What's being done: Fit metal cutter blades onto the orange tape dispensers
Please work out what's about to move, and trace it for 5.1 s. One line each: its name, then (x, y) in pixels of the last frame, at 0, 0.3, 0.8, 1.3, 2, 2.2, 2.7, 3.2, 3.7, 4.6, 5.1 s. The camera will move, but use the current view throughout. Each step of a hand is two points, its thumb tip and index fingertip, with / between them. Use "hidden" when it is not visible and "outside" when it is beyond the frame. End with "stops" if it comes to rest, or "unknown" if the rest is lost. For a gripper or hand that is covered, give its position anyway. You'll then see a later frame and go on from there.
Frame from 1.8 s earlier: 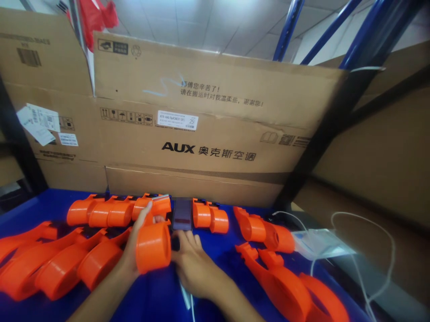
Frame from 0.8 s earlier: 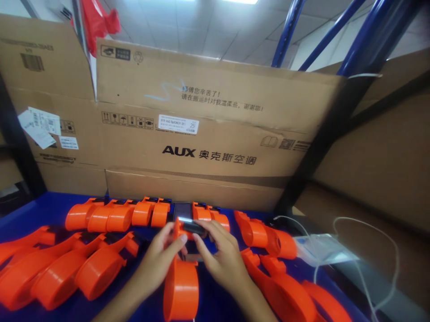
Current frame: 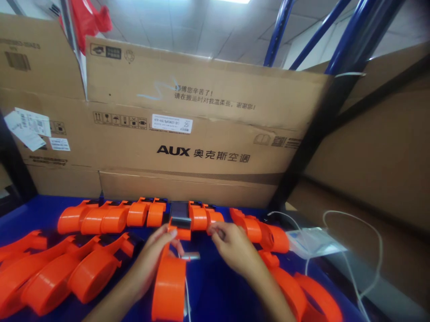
orange tape dispenser: (170, 276) (170, 277) (169, 276) (171, 277) (172, 280) (173, 282) (175, 282) (175, 282) (171, 289) (171, 288) hidden
blue plastic side clip: hidden hidden hidden (208, 234) (191, 236) (193, 236) (192, 239) (189, 240) (192, 244) (183, 239) hidden
left hand: (177, 227)/(179, 229) (176, 230)/(178, 237) (175, 228)/(176, 239) (176, 231)/(178, 236) (180, 233)/(179, 231) (183, 235)/(182, 228) (183, 235)/(183, 231) (183, 235)/(184, 230) (186, 243)/(183, 218) (181, 238)/(186, 227) unknown
right hand: (211, 229)/(208, 234) (229, 250)/(227, 248) (226, 252)/(224, 250) (207, 233)/(207, 235) (192, 235)/(196, 237) (194, 235)/(198, 238) (196, 239)/(197, 246) (192, 241)/(195, 250) (197, 235)/(187, 216) (189, 235)/(188, 222) (167, 273)/(163, 263)

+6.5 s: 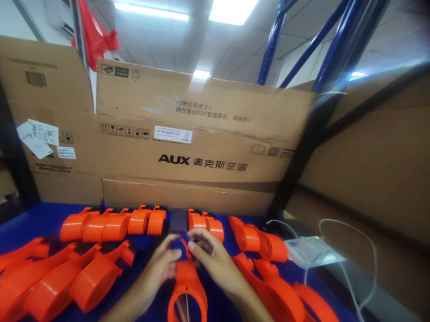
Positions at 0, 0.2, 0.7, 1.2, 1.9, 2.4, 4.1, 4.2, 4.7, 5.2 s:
orange tape dispenser: (187, 287) (191, 289) (197, 270) (199, 270) (186, 252) (183, 233) (173, 244) (179, 238) (237, 212) (232, 224)
black plastic blade cover: hidden hidden hidden hidden hidden hidden (148, 214) (152, 213) (229, 196) hidden
blue plastic side clip: (179, 248) (181, 251) (175, 240) (174, 241) hidden hidden hidden hidden hidden hidden
blue plastic guide plate: (189, 238) (198, 227) (194, 234) (190, 238) (190, 236) hidden (163, 227) (166, 225) hidden hidden
left hand: (183, 246)/(186, 239) (184, 246)/(186, 238) (176, 236)/(177, 230) (176, 235)/(176, 228) (174, 238)/(171, 220) (176, 241)/(166, 224) (148, 221)/(153, 237) (148, 221)/(159, 232) (157, 225)/(162, 241) (158, 226)/(159, 246)
right hand: (189, 241)/(187, 234) (201, 229)/(199, 224) (197, 236)/(196, 227) (194, 243)/(193, 230) (192, 246)/(193, 222) (186, 258)/(186, 230) (182, 273)/(187, 240) (186, 260)/(193, 234) (237, 214)/(254, 210) (231, 221)/(240, 217)

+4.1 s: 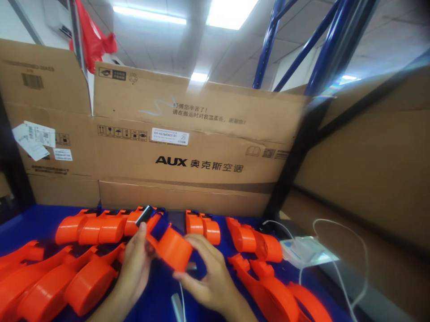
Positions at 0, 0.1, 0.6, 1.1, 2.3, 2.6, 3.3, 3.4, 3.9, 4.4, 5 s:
orange tape dispenser: (169, 245) (175, 239) (233, 213) (228, 226) (223, 229) stops
orange tape dispenser: (242, 236) (242, 236) (242, 236) hidden (238, 227) (243, 215) (162, 245) (153, 245) (156, 265) (157, 267) (160, 271)
black plastic blade cover: (145, 216) (149, 215) (226, 198) hidden hidden hidden hidden hidden hidden hidden hidden
metal cutter blade: hidden hidden hidden hidden hidden hidden hidden hidden (184, 266) (182, 254) (186, 245)
left hand: (144, 223)/(150, 239) (144, 223)/(156, 234) (154, 227)/(159, 242) (155, 227)/(156, 248) (157, 228)/(156, 246) (158, 230)/(158, 247) (155, 226)/(155, 221) (149, 225)/(153, 224) (159, 229)/(167, 244) (162, 229)/(168, 246) (166, 232)/(170, 247)
right hand: (178, 274)/(183, 241) (183, 261)/(189, 235) (233, 215)/(250, 211) (227, 221)/(237, 218) (237, 234)/(243, 232) (239, 225)/(248, 226) (183, 260)/(182, 257) (189, 257)/(185, 256) (193, 259)/(192, 266) (188, 250)/(186, 256) (191, 243)/(196, 251)

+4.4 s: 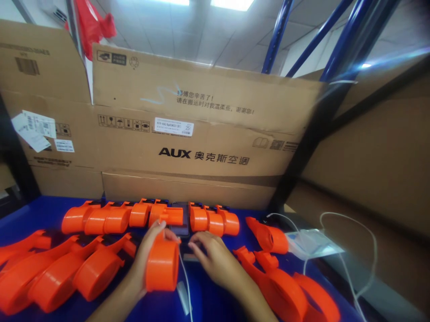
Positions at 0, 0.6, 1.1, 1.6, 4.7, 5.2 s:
orange tape dispenser: (163, 257) (166, 260) (170, 270) (175, 273) (139, 243) (146, 249)
metal cutter blade: (187, 245) (191, 236) (201, 220) (201, 222) (150, 198) (157, 201)
left hand: (167, 220)/(173, 237) (171, 224)/(175, 238) (174, 224)/(180, 247) (177, 227)/(180, 232) (144, 204)/(143, 219) (149, 210)/(154, 228)
right hand: (193, 241)/(191, 246) (196, 234)/(201, 242) (207, 221)/(204, 227) (207, 222)/(202, 228) (168, 254)/(166, 245) (169, 255)/(174, 257)

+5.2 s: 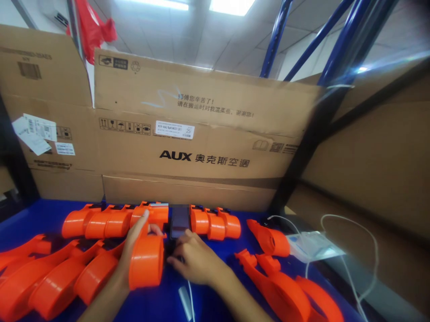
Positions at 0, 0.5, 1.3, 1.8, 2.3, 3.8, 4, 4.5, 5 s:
orange tape dispenser: (147, 253) (157, 263) (176, 280) (156, 256) hidden (167, 274) (167, 273) (168, 275) (171, 277)
metal cutter blade: (159, 204) (167, 211) (180, 224) (158, 205) hidden (174, 216) (174, 216) stops
black plastic blade cover: (171, 247) (192, 221) (183, 230) (157, 210) hidden (173, 221) (174, 221) stops
right hand: (170, 259)/(175, 261) (197, 226)/(196, 215) (189, 233)/(184, 220) (175, 276)/(182, 283) (190, 256)/(193, 263) (225, 266)/(215, 251) (215, 268)/(207, 249) (216, 270)/(209, 256) (213, 238)/(205, 229)

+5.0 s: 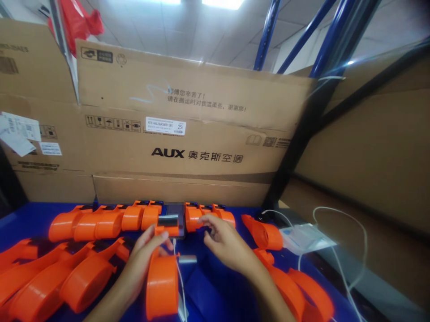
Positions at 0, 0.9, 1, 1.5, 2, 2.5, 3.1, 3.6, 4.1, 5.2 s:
orange tape dispenser: (163, 276) (167, 283) (167, 282) (170, 282) (170, 282) (168, 281) (168, 282) (167, 282) (168, 282) (165, 293)
metal cutter blade: (169, 216) (171, 225) (170, 224) (173, 227) (173, 227) (170, 225) (172, 225) (172, 226) (172, 225) hidden
black plastic blade cover: (168, 222) (170, 232) (170, 231) (173, 234) (173, 234) (170, 232) (172, 232) (172, 233) (172, 232) hidden
blue plastic side clip: (204, 229) (196, 225) (197, 225) (197, 227) (193, 231) (190, 229) (186, 237) (184, 239) (183, 239) (174, 239)
left hand: (168, 231)/(166, 234) (175, 235)/(176, 230) (175, 235)/(176, 230) (177, 237)/(177, 232) (177, 238)/(177, 231) (175, 236)/(175, 231) (176, 236)/(176, 232) (175, 237)/(175, 233) (176, 237)/(177, 232) (179, 239)/(183, 228)
right hand: (206, 235)/(198, 226) (189, 223)/(191, 217) (190, 222)/(191, 215) (189, 224)/(197, 222) (190, 230)/(189, 220) (186, 226)/(193, 223) (182, 238)/(192, 247) (186, 243)/(188, 249) (183, 243)/(187, 248) (180, 236)/(183, 230)

